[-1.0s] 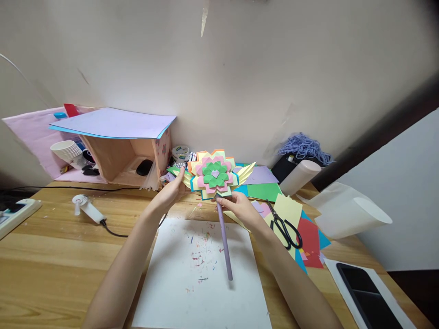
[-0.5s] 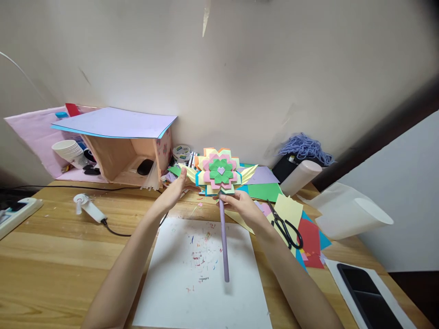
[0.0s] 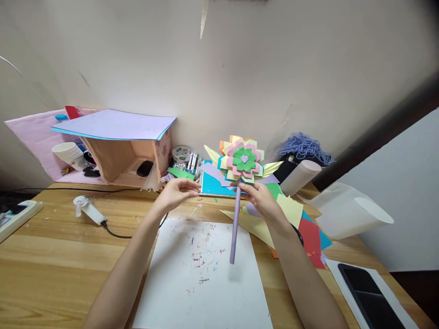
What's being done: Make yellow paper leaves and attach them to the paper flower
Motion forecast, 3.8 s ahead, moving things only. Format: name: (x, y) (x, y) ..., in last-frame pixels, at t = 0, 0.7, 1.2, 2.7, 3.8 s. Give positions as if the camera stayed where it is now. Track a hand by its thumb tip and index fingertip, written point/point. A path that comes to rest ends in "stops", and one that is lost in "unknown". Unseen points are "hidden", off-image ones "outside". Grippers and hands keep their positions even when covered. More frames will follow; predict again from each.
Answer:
layered paper flower with purple stem: (244, 167) (254, 164) (250, 165) (225, 171) (213, 181)
left hand: (202, 194)/(201, 188) (200, 189)/(195, 177) (177, 176)/(172, 170) (234, 202)/(231, 211) (193, 174)/(189, 185)
right hand: (239, 182)/(235, 184) (248, 179)/(243, 181) (244, 181)/(240, 184) (223, 192)/(220, 200) (215, 200)/(214, 207)

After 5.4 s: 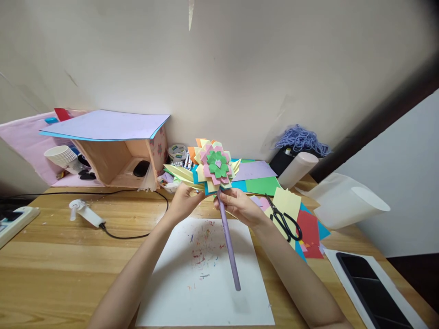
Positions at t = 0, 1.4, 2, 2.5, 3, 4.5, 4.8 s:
layered paper flower with purple stem: (218, 174) (212, 181) (207, 182) (205, 184) (201, 182) (222, 177) (228, 166)
right hand: (219, 194)/(217, 201) (211, 202)/(209, 209) (212, 206)/(206, 207) (211, 201)/(205, 207) (207, 198)/(203, 209) (218, 191)/(219, 196) (225, 177)/(224, 183)

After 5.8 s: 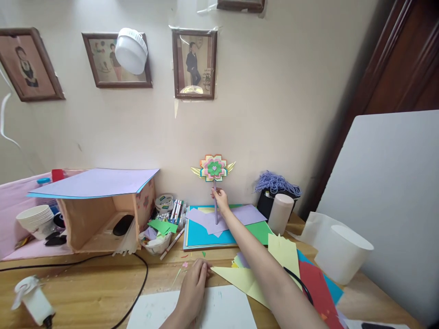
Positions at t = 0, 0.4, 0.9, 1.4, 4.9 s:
black scissors: (299, 284) (299, 284) (293, 288) (315, 274) (284, 275)
left hand: (205, 263)/(211, 272) (212, 267)/(216, 281) (224, 286)/(229, 280) (224, 288)/(224, 266) unknown
right hand: (213, 188)/(213, 186) (232, 213)/(232, 221) (290, 294)/(293, 285) (308, 282)/(305, 269) outside

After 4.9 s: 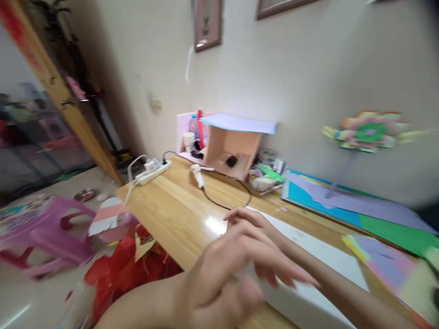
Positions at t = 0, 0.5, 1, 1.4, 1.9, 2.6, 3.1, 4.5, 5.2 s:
black scissors: (432, 270) (432, 270) outside outside outside outside stops
bright green paper sheet: (398, 235) (398, 235) (398, 235) (413, 229) (424, 213) (339, 264) (289, 217) (318, 237) (311, 235)
pale green paper sheet: hidden hidden hidden hidden outside (358, 245) (339, 248) (420, 252) (419, 255)
right hand: (234, 219)/(226, 222) outside/(428, 286) unknown

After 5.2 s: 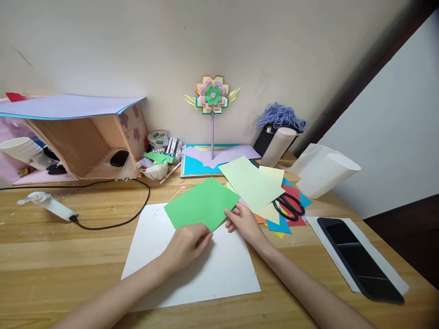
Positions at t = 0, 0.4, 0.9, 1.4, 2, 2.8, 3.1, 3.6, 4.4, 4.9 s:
bright green paper sheet: (202, 207) (234, 236) (227, 243) (224, 247) (225, 248) (224, 248) (224, 248) (225, 248) (211, 250) (208, 239)
left hand: (208, 235)/(208, 243) (203, 227)/(209, 216) (202, 229)/(203, 206) (199, 227)/(205, 204) (200, 227)/(206, 207) (207, 233)/(206, 209) (208, 236)/(206, 209) (208, 237)/(207, 209) (235, 218)/(218, 218) (234, 214)/(214, 215)
right hand: (224, 210)/(226, 211) (241, 202)/(238, 203) (233, 233)/(217, 224) (234, 242)/(217, 238) (235, 242)/(219, 240) (234, 243)/(218, 240) (233, 244)/(219, 240) (230, 236)/(217, 230) (239, 206)/(234, 207) (243, 205)/(239, 206)

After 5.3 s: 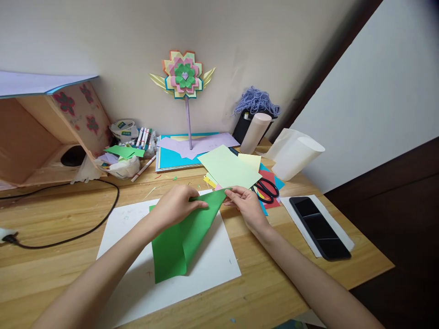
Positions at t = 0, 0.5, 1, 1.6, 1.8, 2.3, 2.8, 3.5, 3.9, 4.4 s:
bright green paper sheet: (182, 235) (182, 234) (183, 232) (185, 242) (185, 244) (200, 237) (203, 219) (193, 206) (197, 223) (198, 231)
left hand: (209, 204)/(191, 209) (208, 203)/(190, 207) (208, 200)/(191, 206) (211, 200)/(197, 207) (212, 202)/(196, 208) (211, 194)/(197, 204) (205, 185)/(195, 198) (191, 174)/(188, 184) (204, 185)/(192, 196) (210, 194)/(195, 203)
right hand: (225, 191)/(222, 194) (230, 188)/(223, 188) (235, 185)/(225, 186) (223, 193)/(221, 198) (230, 187)/(228, 199) (216, 201)/(214, 209) (214, 204)/(209, 211) (214, 220)/(215, 215) (211, 221)/(206, 211) (216, 200)/(216, 209)

